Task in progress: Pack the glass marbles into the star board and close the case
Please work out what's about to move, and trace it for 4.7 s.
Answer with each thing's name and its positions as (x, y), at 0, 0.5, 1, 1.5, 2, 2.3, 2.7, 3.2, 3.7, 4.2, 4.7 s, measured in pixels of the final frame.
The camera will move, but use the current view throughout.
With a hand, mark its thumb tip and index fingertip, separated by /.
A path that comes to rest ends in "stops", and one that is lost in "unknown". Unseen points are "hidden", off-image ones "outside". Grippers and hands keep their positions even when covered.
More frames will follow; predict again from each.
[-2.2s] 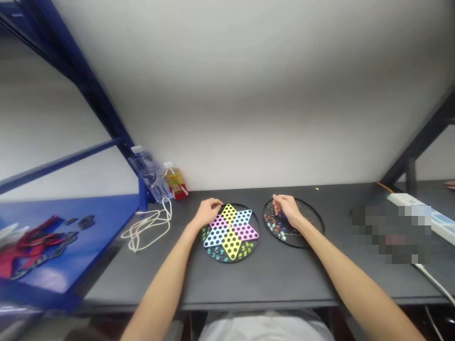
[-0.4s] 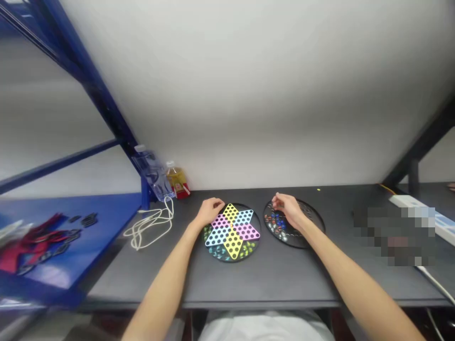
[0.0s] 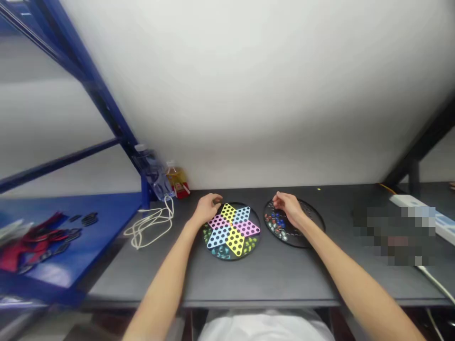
handful of yellow marbles: (250, 245) (250, 245) (250, 245) (250, 245) (250, 245) (269, 210) (268, 209) (266, 207) (268, 205) (270, 202) hidden
right hand: (277, 192)/(275, 200) (260, 213)/(260, 215) (257, 218)/(258, 219) (259, 209)/(263, 213) (255, 216)/(258, 216) (264, 199)/(265, 208) (256, 219)/(256, 217) (264, 198)/(263, 207) (254, 224)/(258, 222) (269, 190)/(264, 201) (254, 225)/(254, 229)

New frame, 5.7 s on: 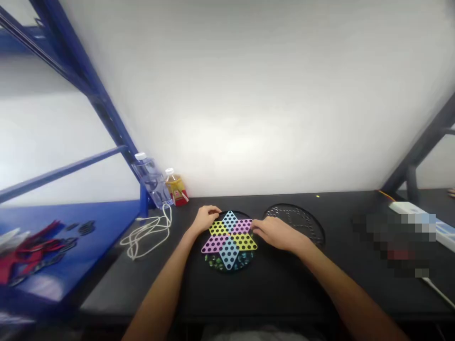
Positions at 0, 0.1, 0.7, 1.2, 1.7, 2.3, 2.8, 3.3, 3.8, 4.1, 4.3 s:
handful of yellow marbles: hidden hidden (291, 205) (282, 212) (285, 240) (285, 240) (285, 240) (285, 240) (285, 240) (285, 240) hidden
left hand: (217, 215)/(222, 213) (218, 215)/(222, 213) (217, 214)/(222, 213) (218, 214)/(222, 213) (218, 214)/(222, 213) (217, 214)/(222, 213) (218, 214)/(222, 213) (217, 214)/(222, 213) (220, 212)/(222, 212) (207, 219)/(213, 214) (211, 212)/(213, 209)
right hand: (256, 231)/(253, 230) (256, 235)/(254, 234) (288, 193)/(288, 201) (277, 199)/(278, 208) (272, 201)/(272, 210) (269, 202)/(267, 212) (271, 201)/(267, 212) (271, 201)/(268, 212) (274, 200)/(272, 206) (275, 200)/(273, 204) (260, 214)/(261, 217)

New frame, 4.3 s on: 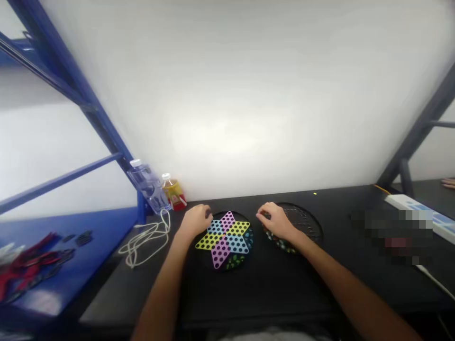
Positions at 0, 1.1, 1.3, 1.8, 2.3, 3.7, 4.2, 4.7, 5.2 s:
handful of light blue marbles: (249, 238) (249, 238) (249, 236) (266, 215) hidden hidden hidden hidden (269, 216)
right hand: (259, 215)/(260, 218) (252, 220)/(256, 225) (252, 235)/(255, 237) (263, 202)/(260, 211) (253, 228)/(250, 227) (249, 229)/(250, 235) (254, 209)/(258, 220) (248, 235)/(251, 239) (263, 205)/(258, 208)

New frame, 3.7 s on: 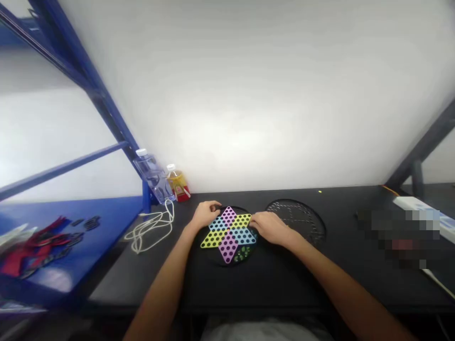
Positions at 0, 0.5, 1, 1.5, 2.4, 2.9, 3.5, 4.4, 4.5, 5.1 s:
handful of light blue marbles: hidden hidden hidden (272, 211) (290, 203) (298, 199) (291, 201) (277, 209) (277, 210) (278, 227)
right hand: (251, 222)/(252, 228) (257, 203)/(261, 214) (250, 228)/(252, 232) (267, 199)/(262, 202) (252, 230)/(253, 228) (294, 188)/(289, 188) (287, 189)/(287, 196) (273, 194)/(271, 204) (274, 193)/(270, 203) (271, 196)/(268, 206)

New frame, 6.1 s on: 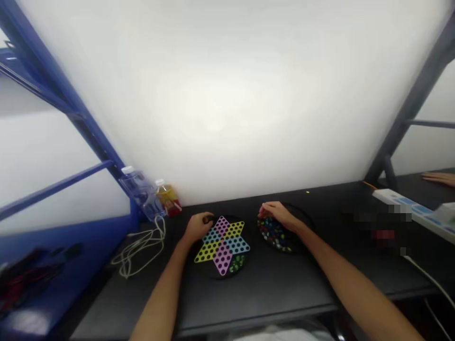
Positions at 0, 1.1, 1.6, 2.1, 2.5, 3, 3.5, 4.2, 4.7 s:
round star checkers board: (223, 245) (223, 244) (223, 245) (224, 233) stops
handful of green marbles: (237, 263) (237, 263) (237, 263) (237, 263) (237, 263) (237, 263) (247, 231) (257, 222) hidden
left hand: (212, 222)/(214, 217) (211, 222)/(214, 217) (214, 219)/(215, 216) (202, 223)/(212, 213) (207, 217)/(214, 213) stops
right hand: (262, 204)/(261, 212) (266, 204)/(268, 211) (268, 203)/(269, 210) (274, 200)/(276, 206) (251, 224)/(253, 225) (249, 221)/(252, 225) (250, 225)/(250, 224) (250, 212)/(254, 218) (249, 221)/(250, 222)

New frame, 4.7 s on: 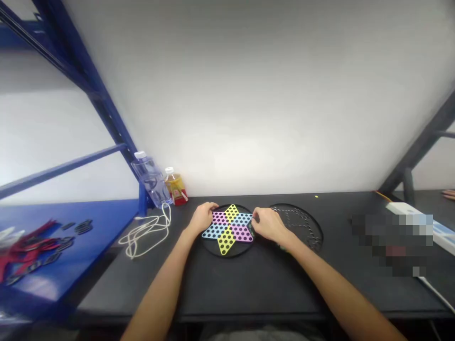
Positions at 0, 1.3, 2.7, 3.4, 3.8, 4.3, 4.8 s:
handful of green marbles: hidden (266, 218) hidden hidden (289, 209) (292, 216) (287, 223)
right hand: (255, 218)/(255, 219) (256, 205)/(264, 215) (252, 210)/(258, 221) (256, 218)/(255, 218) (288, 194)/(287, 202) (286, 200)/(289, 210) (284, 207)/(283, 213)

